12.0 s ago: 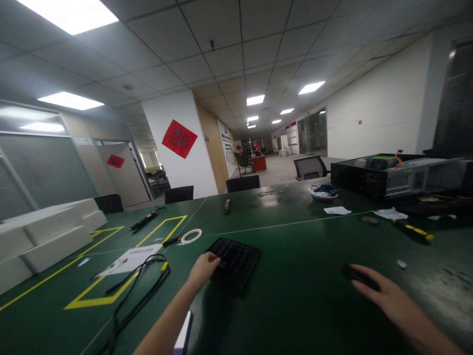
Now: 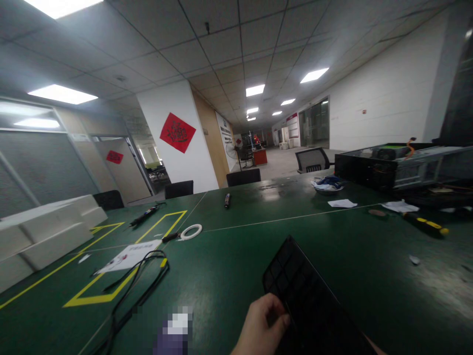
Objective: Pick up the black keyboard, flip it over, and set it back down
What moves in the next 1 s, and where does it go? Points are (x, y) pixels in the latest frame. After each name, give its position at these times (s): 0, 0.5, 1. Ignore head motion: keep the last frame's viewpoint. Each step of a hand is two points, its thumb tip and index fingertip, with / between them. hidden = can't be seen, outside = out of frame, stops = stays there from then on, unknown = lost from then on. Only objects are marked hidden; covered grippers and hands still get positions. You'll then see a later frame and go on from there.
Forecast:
black keyboard: (305, 301) (304, 296) (278, 289)
left hand: (282, 321)/(283, 319) (277, 304)/(271, 302) (259, 289)/(256, 277)

